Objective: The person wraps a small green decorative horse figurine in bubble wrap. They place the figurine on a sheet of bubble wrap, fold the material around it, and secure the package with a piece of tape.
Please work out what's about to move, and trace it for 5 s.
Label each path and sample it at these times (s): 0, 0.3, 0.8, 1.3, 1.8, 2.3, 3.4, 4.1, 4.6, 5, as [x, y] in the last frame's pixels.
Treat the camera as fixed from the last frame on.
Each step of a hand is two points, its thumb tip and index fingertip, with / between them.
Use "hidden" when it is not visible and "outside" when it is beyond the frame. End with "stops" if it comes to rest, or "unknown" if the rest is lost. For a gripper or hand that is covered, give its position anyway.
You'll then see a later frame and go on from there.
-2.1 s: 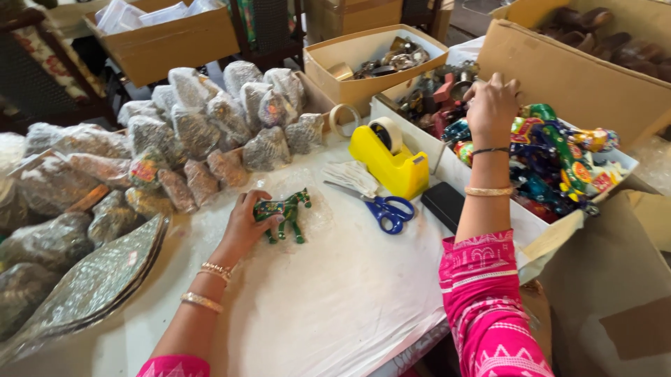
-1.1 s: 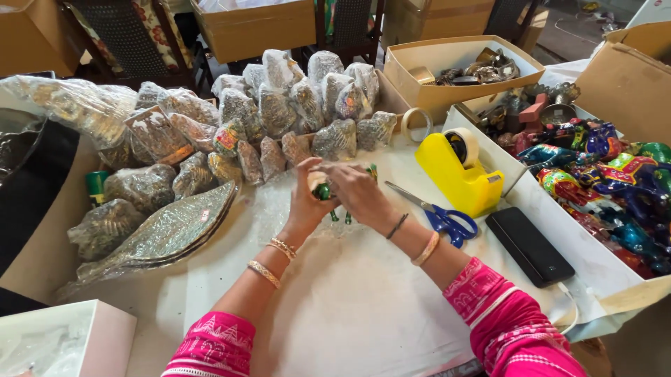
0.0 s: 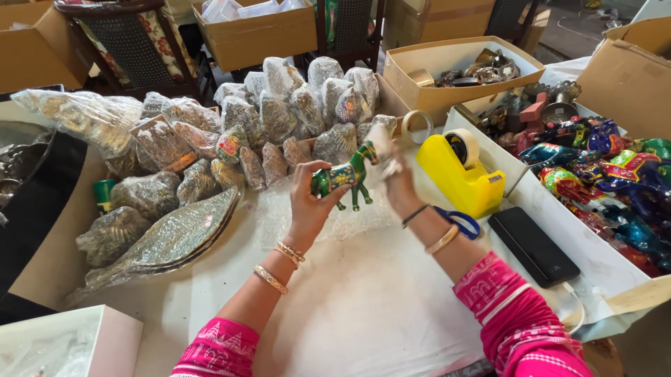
green horse figurine: [342, 177] [343, 181] [342, 187] [307, 170] [305, 164] [311, 171] [318, 196] [323, 201] [323, 189] [328, 186]
white wiping cloth: [384, 152] [340, 160] [367, 170] [315, 180] [330, 182] [358, 176] [393, 192] [403, 177] stops
left hand: [349, 188]/[330, 168] [350, 192]/[333, 169] [348, 190]/[347, 180] [301, 176]/[301, 167] [307, 168]/[289, 147] [308, 169]/[306, 152] [318, 197]/[313, 187] [319, 203]/[312, 191] [320, 194]/[312, 182] [321, 189]/[312, 178]
right hand: [396, 146]/[383, 147] [357, 165]/[355, 172] [371, 154]/[378, 170] [328, 200]/[319, 184] [330, 196]/[324, 188] [361, 170]/[351, 158] [417, 193]/[408, 182] [420, 150]/[415, 146] [355, 175]/[363, 181] [333, 193]/[332, 176]

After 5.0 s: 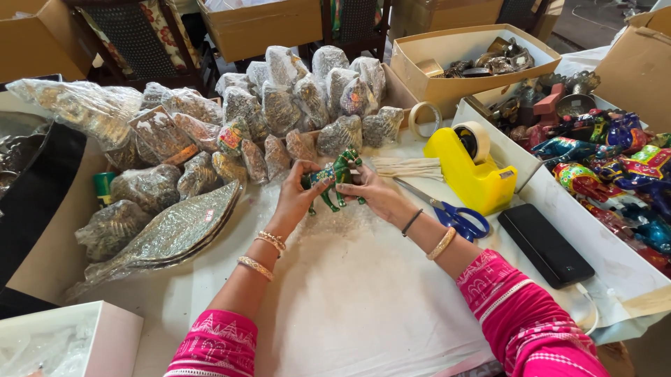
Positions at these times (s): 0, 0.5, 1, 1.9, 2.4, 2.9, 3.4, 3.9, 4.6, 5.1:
green horse figurine: [333, 177] [319, 182] [324, 173] [340, 204] [338, 207] [332, 216] [336, 211] [339, 209] [335, 220] [334, 220]
sheet of bubble wrap: [340, 213] [340, 213] [341, 214] [341, 217] [337, 218] [327, 230] [328, 229] [329, 227] [326, 233] [324, 234]
left hand: [326, 180]/[317, 170] [325, 170]/[316, 166] [307, 166]/[300, 160] [328, 210]/[330, 195] [325, 212]/[334, 196] [328, 216]/[331, 171] [335, 210]/[335, 188] [340, 212]/[335, 192] [338, 216]/[336, 187] [333, 215]/[334, 189]
right hand: [339, 185]/[338, 168] [334, 189]/[331, 170] [353, 219]/[349, 215] [372, 186]/[366, 169] [362, 178]/[369, 176] [341, 210]/[336, 209] [347, 196]/[340, 189] [378, 200]/[371, 193] [339, 210]/[335, 203] [341, 213]/[333, 204]

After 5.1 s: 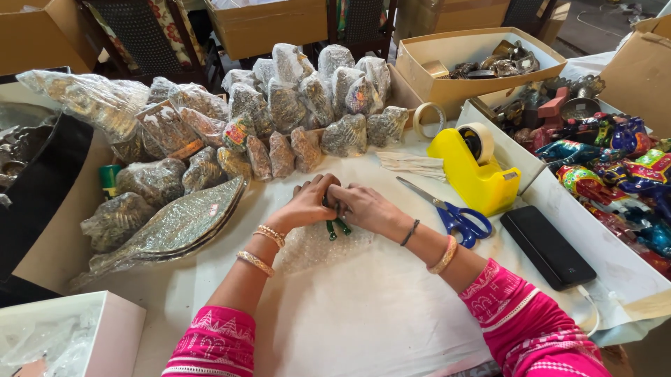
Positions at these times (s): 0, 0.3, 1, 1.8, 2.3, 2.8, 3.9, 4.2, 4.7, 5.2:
left hand: [336, 215]/[337, 189] [332, 214]/[335, 185] [316, 194]/[315, 175] [334, 196]/[337, 192] [295, 209]/[299, 189] [298, 188]/[296, 185] [317, 202]/[314, 190] [317, 207]/[329, 196] [325, 213]/[335, 207] [336, 210]/[339, 198]
right hand: [344, 213]/[336, 204] [346, 214]/[334, 194] [351, 214]/[336, 199] [350, 203]/[347, 175] [344, 209]/[341, 199] [343, 211]/[336, 204] [344, 210]/[331, 209] [343, 210]/[335, 192] [343, 209]/[345, 194] [345, 207]/[346, 199]

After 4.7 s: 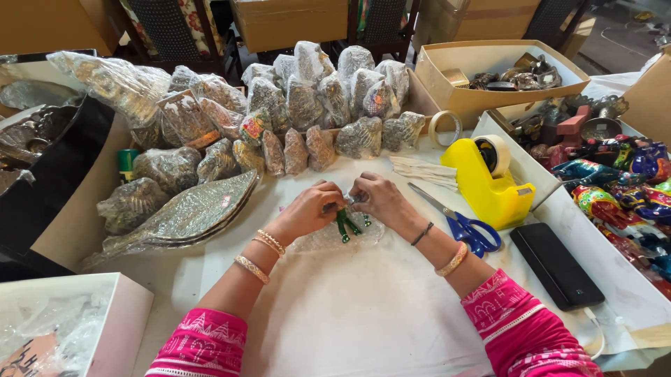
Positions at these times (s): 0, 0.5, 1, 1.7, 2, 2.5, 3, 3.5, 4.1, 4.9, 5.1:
sheet of bubble wrap: [338, 228] [345, 228] [352, 225] [350, 226] [346, 229] [349, 227] [340, 229] [336, 223] [336, 219] stops
left hand: [334, 211]/[344, 206] [345, 210]/[349, 197] [347, 210]/[355, 199] [349, 208]/[353, 201] [349, 207]/[349, 202] [348, 210]/[351, 201] [339, 208]/[346, 201] [299, 220]/[302, 200] [311, 192]/[307, 190] [298, 196]/[308, 195] [298, 197]/[312, 195]
right hand: [352, 208]/[355, 194] [354, 207]/[356, 199] [371, 208]/[368, 196] [387, 245]/[366, 223] [375, 242]/[372, 237] [362, 211]/[367, 205] [358, 211]/[350, 195] [356, 213]/[348, 198] [389, 181]/[380, 171] [402, 178]/[393, 174] [360, 197]/[354, 178]

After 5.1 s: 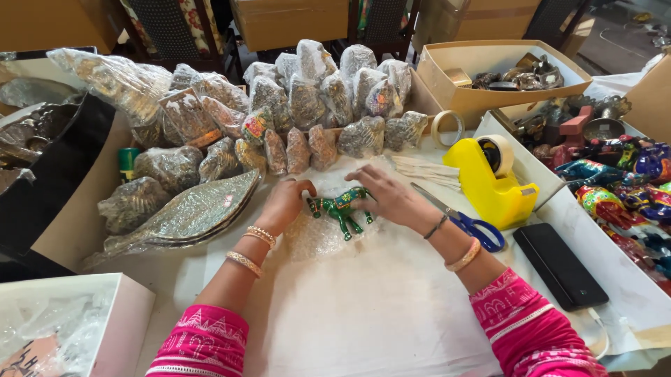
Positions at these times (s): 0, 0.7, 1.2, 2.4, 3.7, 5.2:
green horse figurine: [342, 206] [341, 206] [374, 173] [350, 206] [350, 211] [345, 214]
sheet of bubble wrap: [338, 217] [336, 218] [336, 218] [341, 234] stops
left hand: [299, 197]/[312, 194] [301, 200]/[314, 194] [299, 200]/[310, 193] [307, 215]/[311, 205] [291, 221]/[309, 221] [333, 201]/[329, 185]
right hand: [361, 196]/[355, 177] [353, 204]/[348, 183] [370, 188]/[377, 165] [350, 217]/[354, 196] [329, 293]/[340, 254] [338, 208]/[341, 203]

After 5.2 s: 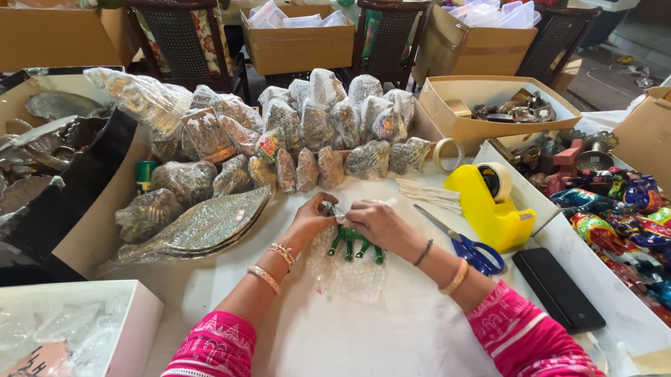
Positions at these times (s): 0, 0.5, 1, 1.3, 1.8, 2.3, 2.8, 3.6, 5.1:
sheet of bubble wrap: [350, 251] [348, 257] [353, 259] [351, 259] [357, 265] [360, 259] [356, 261] [346, 259] [351, 249]
left hand: [339, 220]/[336, 204] [343, 219]/[340, 212] [340, 227]/[349, 217] [340, 229]/[347, 226] [351, 235]/[348, 226] [354, 242]/[344, 227] [357, 237]/[347, 228] [322, 227]/[316, 213] [324, 214]/[328, 204]
right hand: [346, 227]/[349, 222] [353, 255]/[349, 245] [372, 221]/[369, 213] [361, 242]/[360, 239] [362, 255]/[352, 258] [376, 236]/[377, 218] [362, 247]/[362, 219] [364, 246]/[344, 229] [362, 246]/[354, 231]

